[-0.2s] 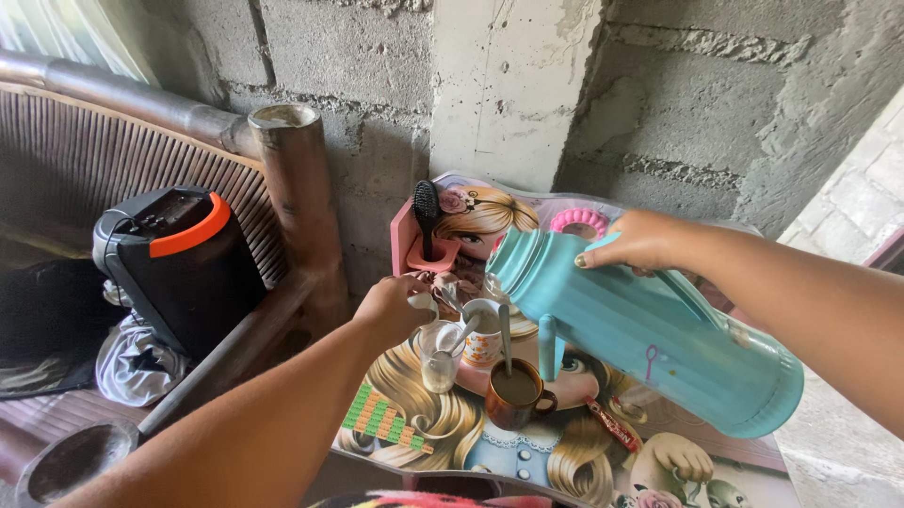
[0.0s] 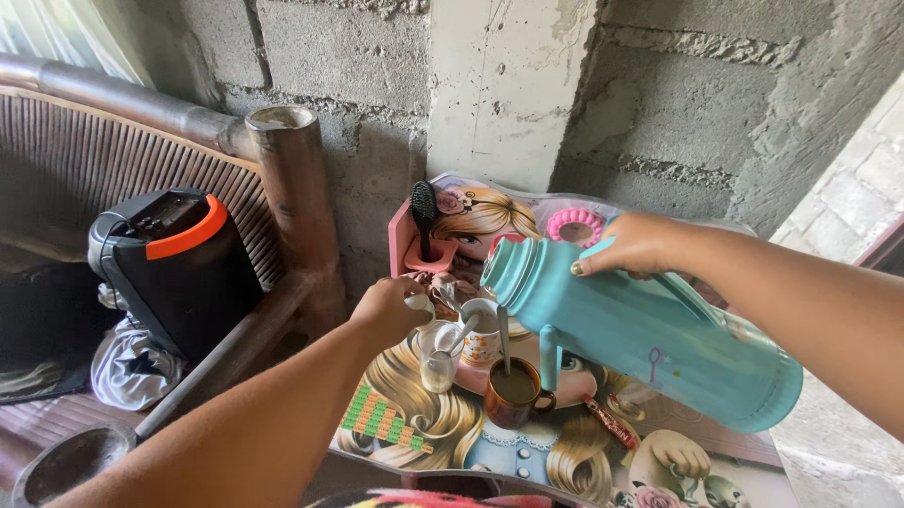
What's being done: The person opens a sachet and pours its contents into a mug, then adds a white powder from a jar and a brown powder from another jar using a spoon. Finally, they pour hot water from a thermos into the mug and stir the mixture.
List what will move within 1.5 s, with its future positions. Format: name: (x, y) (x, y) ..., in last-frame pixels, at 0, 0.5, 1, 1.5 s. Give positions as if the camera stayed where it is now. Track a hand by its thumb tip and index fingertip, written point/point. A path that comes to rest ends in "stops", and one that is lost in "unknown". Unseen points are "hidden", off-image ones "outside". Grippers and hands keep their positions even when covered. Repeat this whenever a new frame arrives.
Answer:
turquoise thermos: (650, 336) (627, 327) (619, 319) (620, 311)
white thermos stopper: (418, 303) (410, 307) (395, 310) (395, 309)
left hand: (429, 322)/(420, 295) (418, 327)/(410, 302) (406, 330)/(397, 299) (405, 329)/(395, 300)
right hand: (580, 271)/(603, 274) (558, 280)/(593, 278) (544, 283)/(580, 276) (541, 280)/(570, 269)

